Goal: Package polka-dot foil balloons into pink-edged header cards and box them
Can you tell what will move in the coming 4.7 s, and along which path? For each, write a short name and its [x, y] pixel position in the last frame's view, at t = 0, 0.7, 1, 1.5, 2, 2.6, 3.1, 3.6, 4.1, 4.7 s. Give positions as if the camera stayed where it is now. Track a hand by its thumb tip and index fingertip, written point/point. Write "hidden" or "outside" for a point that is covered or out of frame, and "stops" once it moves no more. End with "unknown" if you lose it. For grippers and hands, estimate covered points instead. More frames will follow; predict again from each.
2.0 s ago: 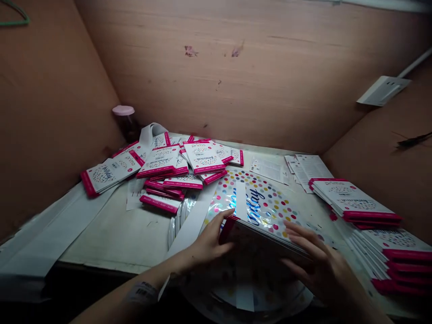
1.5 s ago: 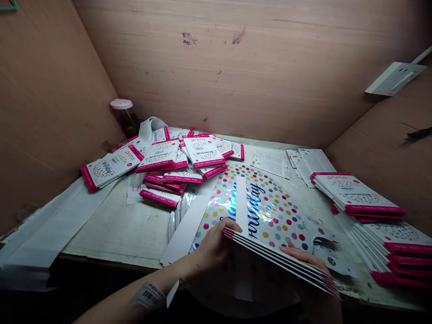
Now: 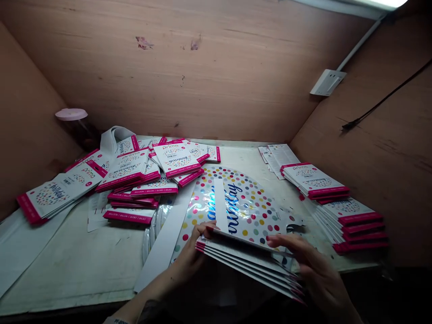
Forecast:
stack of pink-edged balloon packets: [248, 259] [227, 218] [226, 220] [226, 219] [223, 220] [228, 218] [226, 221] [224, 219] [230, 220] [223, 219]
white paper band: [221, 212] [221, 212] [221, 212] [225, 261] [226, 266] [225, 262] [225, 225] [223, 221] [224, 213] [221, 221]
left hand: [211, 247]/[211, 240] [212, 242]/[212, 210] [214, 244]/[220, 229] [218, 249]/[217, 229] [218, 246]/[221, 210] [217, 248]/[222, 212] [217, 251]/[223, 216] [224, 236]/[222, 195] [221, 219]/[221, 193] [222, 224]/[222, 193]
right hand: [306, 273]/[284, 240] [238, 211]/[240, 207] [234, 198]/[238, 194] [223, 186]/[222, 188] [224, 212]/[219, 213] [230, 292]/[226, 296] [223, 205]/[225, 210] [222, 206]/[224, 211] [192, 241]/[186, 231] [224, 211]/[225, 216]

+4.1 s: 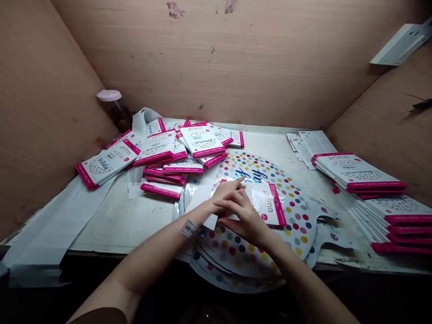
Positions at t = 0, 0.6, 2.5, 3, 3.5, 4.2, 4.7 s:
stack of pink-edged balloon packets: [253, 203] [246, 201] [182, 140] stops
stack of pink-edged balloon packets: [311, 144] [311, 144] [312, 138] [310, 132] [262, 175] [259, 220] [268, 221]
right hand: [221, 215]/[216, 206] [250, 193]/[250, 198] [294, 146]/[304, 142] [292, 139]/[300, 136] [260, 186]/[256, 175] [264, 209]/[274, 191] [293, 219]/[286, 206]

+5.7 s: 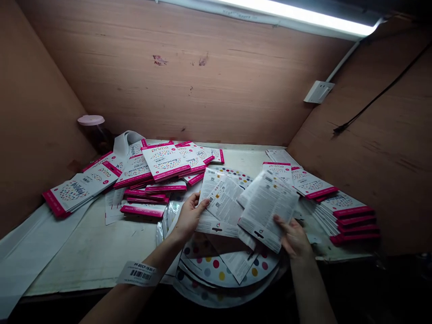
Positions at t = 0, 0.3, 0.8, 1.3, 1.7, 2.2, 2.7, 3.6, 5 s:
stack of pink-edged balloon packets: [246, 212] [240, 212] [260, 203] [251, 200] [232, 238] [243, 236] [253, 243] hidden hidden
left hand: [211, 199]/[208, 197] [212, 198]/[210, 193] [226, 202]/[227, 192] [222, 201]/[219, 197] [206, 230]/[203, 218] [217, 242]/[212, 237] [224, 248]/[221, 228] [216, 259]/[219, 239] [173, 244]/[162, 243]
right hand: [278, 215]/[278, 210] [270, 213]/[263, 206] [289, 211]/[292, 200] [272, 215]/[269, 206] [241, 230]/[239, 218] [276, 253]/[288, 225] [261, 240]/[263, 230] unknown

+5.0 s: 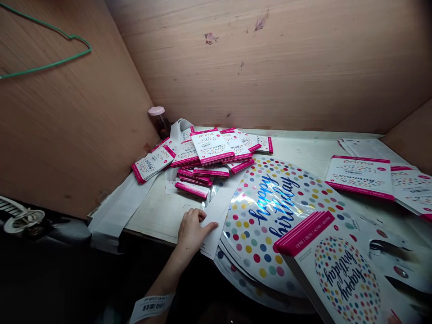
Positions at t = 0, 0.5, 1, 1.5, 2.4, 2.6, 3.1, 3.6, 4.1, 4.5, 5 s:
stack of pink-edged balloon packets: hidden hidden hidden [361, 220] [278, 218] [278, 219] [276, 214] [277, 218] [277, 218] [277, 219] [283, 222]
white paper band: [221, 207] [219, 204] [291, 242] [271, 231] [279, 261] [279, 260] [278, 256] [278, 262] [280, 223] [280, 225] [278, 214]
left hand: [214, 223]/[205, 219] [206, 213]/[205, 218] [281, 258]/[269, 246] [271, 311]/[276, 265] [268, 239]/[275, 220] [266, 241]/[274, 222] [265, 239]/[270, 220] [268, 242]/[277, 219] [272, 245]/[283, 206] [275, 246]/[283, 207] [278, 224]/[281, 195]

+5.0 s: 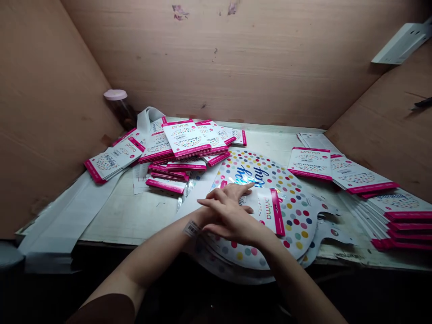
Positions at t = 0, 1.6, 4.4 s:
stack of pink-edged balloon packets: [255, 209] [244, 205] [208, 144]
stack of pink-edged balloon packets: [315, 141] [315, 141] [291, 240]
left hand: [251, 211]/[254, 184] [251, 223]/[256, 184] [254, 243]/[250, 231]
right hand: [208, 221]/[200, 204] [251, 202]/[260, 186] [316, 238]/[319, 217]

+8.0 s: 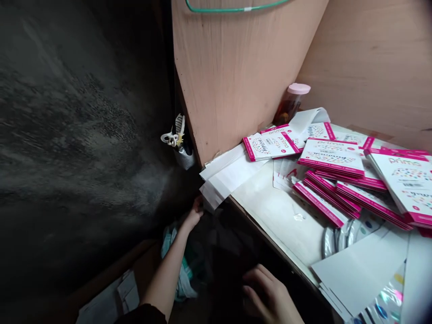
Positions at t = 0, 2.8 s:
right hand: [242, 283]/[241, 284] [226, 232]/[228, 229]

